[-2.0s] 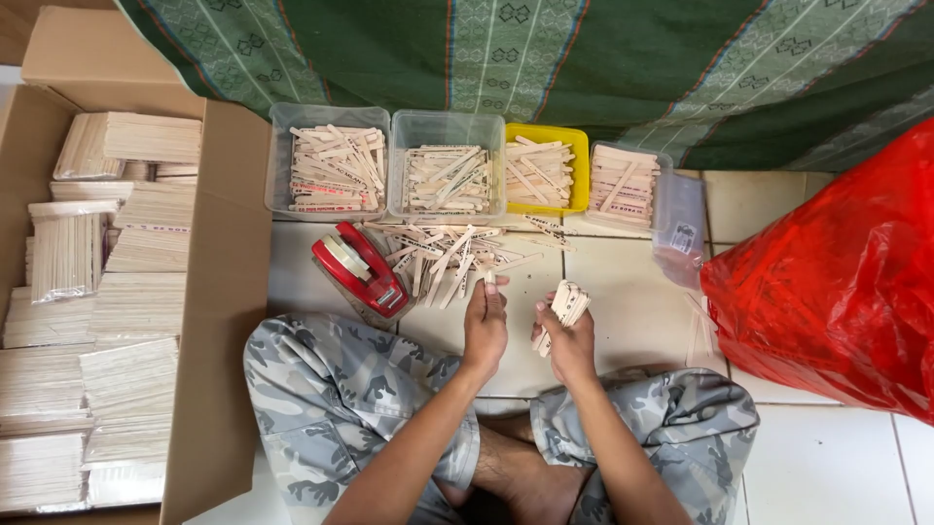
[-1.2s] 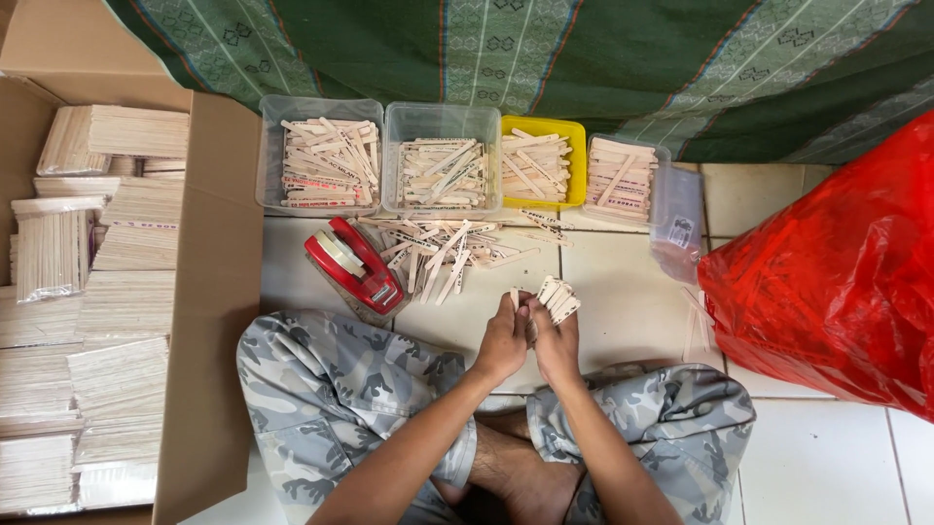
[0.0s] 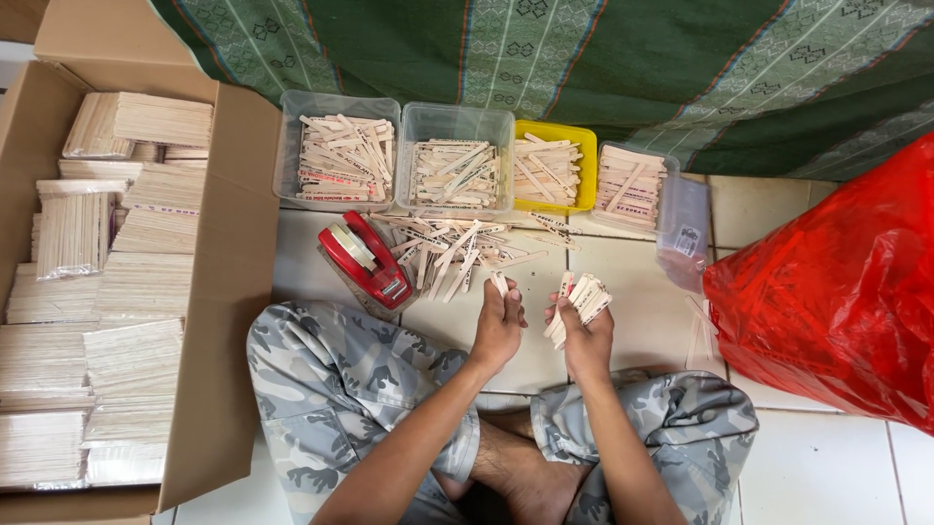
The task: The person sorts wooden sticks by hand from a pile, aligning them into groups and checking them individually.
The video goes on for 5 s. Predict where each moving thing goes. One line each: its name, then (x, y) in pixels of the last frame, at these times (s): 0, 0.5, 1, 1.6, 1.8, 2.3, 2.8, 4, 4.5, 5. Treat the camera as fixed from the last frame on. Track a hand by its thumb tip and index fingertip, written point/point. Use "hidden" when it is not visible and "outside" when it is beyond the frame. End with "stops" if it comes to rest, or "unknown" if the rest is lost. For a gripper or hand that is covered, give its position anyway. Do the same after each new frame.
handful of printed wooden sticks: (581, 305) (555, 312) (603, 297) (553, 292) (543, 295) (564, 293) (559, 289) (550, 294) (549, 293) (562, 287)
right hand: (558, 300)/(564, 292) (529, 304)/(534, 301) (576, 282)/(581, 289) (530, 296)/(539, 294) (524, 299)/(531, 299) (536, 294)/(534, 287) (525, 291)/(529, 286) (525, 298)/(529, 296) (525, 302)/(532, 292) (543, 292)/(549, 289)

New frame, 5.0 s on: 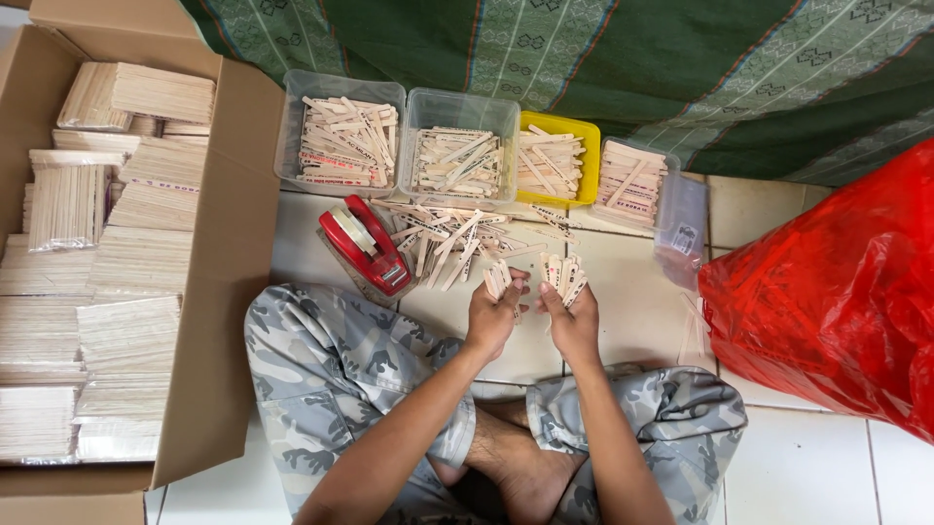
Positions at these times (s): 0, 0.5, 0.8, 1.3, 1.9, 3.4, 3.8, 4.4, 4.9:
handful of printed wooden sticks: (565, 280) (564, 284) (538, 287) (576, 283) (607, 281) (554, 282) (551, 285) stops
right hand: (546, 284)/(552, 281) (545, 276)/(547, 287) (527, 286)/(530, 291) (559, 284)/(555, 287) (586, 274)/(578, 275) (543, 284)/(546, 284) stops

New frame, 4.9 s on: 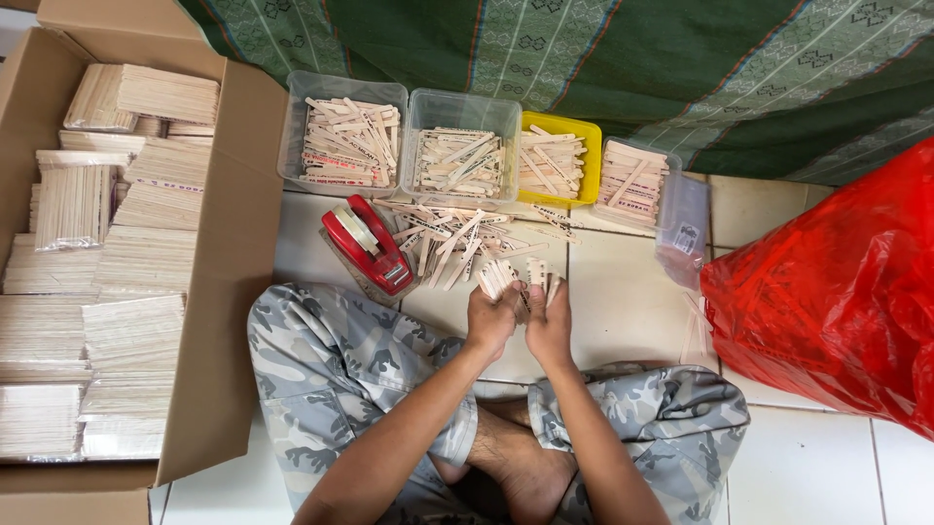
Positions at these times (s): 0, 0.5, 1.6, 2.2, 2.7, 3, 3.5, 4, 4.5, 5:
handful of printed wooden sticks: (546, 280) (551, 284) (550, 288) (551, 290) (553, 284) (558, 282) (562, 281) (560, 284) (571, 288) (563, 277)

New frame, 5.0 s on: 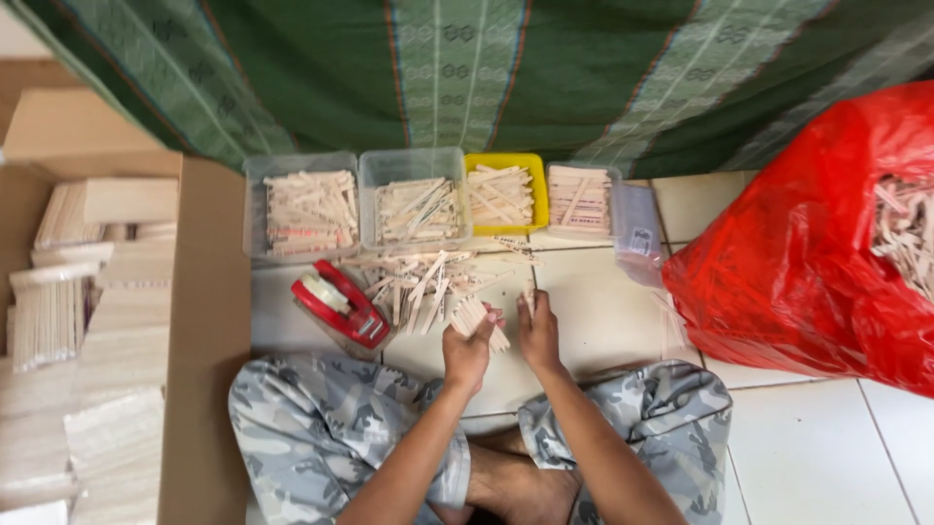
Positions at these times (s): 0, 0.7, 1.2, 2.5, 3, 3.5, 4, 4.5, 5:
bundle of aligned wooden sticks: (471, 318) (492, 318) (507, 318) (507, 341) (496, 339) (503, 346) (506, 344) stops
small clear plastic bag: hidden hidden hidden hidden hidden hidden hidden (637, 243) (466, 311)
left hand: (494, 316)/(492, 308) (538, 342)/(541, 344) (524, 320)/(531, 318) (501, 349)/(504, 329) (482, 356)/(491, 326) (499, 360)/(497, 329) (591, 269)/(608, 260) (640, 238)/(645, 235) (447, 301)/(442, 298)
right hand: (524, 302)/(526, 297) (484, 331)/(484, 303) (529, 324)/(533, 307) (508, 363)/(508, 350) (512, 358)/(501, 327) (508, 361)/(509, 334) (510, 360)/(500, 331) (504, 363)/(503, 341) (515, 362)/(512, 325)

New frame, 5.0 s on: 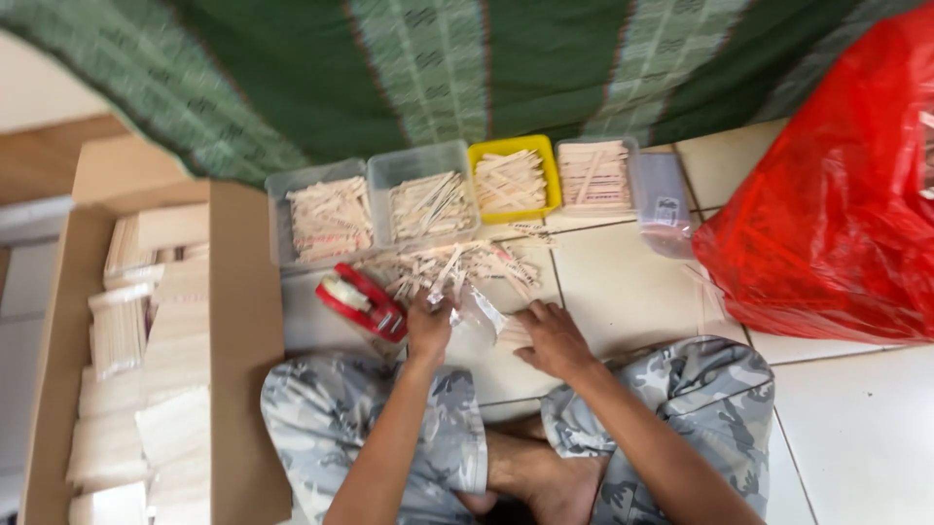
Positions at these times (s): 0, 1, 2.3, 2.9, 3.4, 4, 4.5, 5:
small clear plastic bag: (470, 306) (481, 324) (467, 310) (459, 302) (459, 298) (463, 303) stops
left hand: (449, 299)/(445, 296) (483, 312)/(472, 315) (471, 354)/(489, 328) (467, 319)/(485, 299) (465, 310)/(479, 291) (482, 316)/(484, 314) (479, 319)/(479, 317) (470, 318)/(500, 301)
right hand: (522, 353)/(517, 316) (535, 348)/(541, 311) (536, 350)/(535, 310) (539, 352)/(538, 313) (530, 350)/(537, 314) (529, 351)/(534, 315) (524, 365)/(525, 326) (525, 362)/(527, 325)

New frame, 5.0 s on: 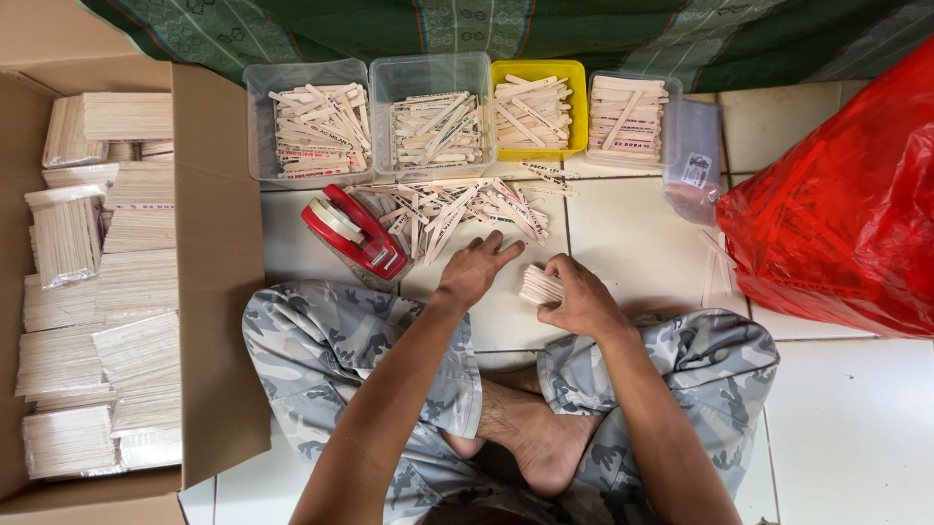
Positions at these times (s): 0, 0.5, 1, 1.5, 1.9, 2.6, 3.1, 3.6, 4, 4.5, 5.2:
left hand: (488, 258)/(523, 245) (483, 261)/(515, 245) (497, 255)/(500, 260) (503, 274)/(502, 270) (499, 279)/(499, 270) (508, 282)/(510, 277) (512, 289)/(513, 290) (514, 298)/(509, 294) (495, 278)/(510, 264) (507, 292)/(515, 258) (513, 298)/(524, 256)
right hand: (542, 312)/(550, 274) (543, 314)/(552, 276) (542, 311)/(553, 272) (537, 315)/(544, 276) (538, 320)/(547, 280) (547, 314)/(558, 278) (537, 310)/(544, 273) (540, 302)/(542, 269) (539, 301)/(544, 271) (533, 300)/(534, 269) (534, 303)/(531, 266)

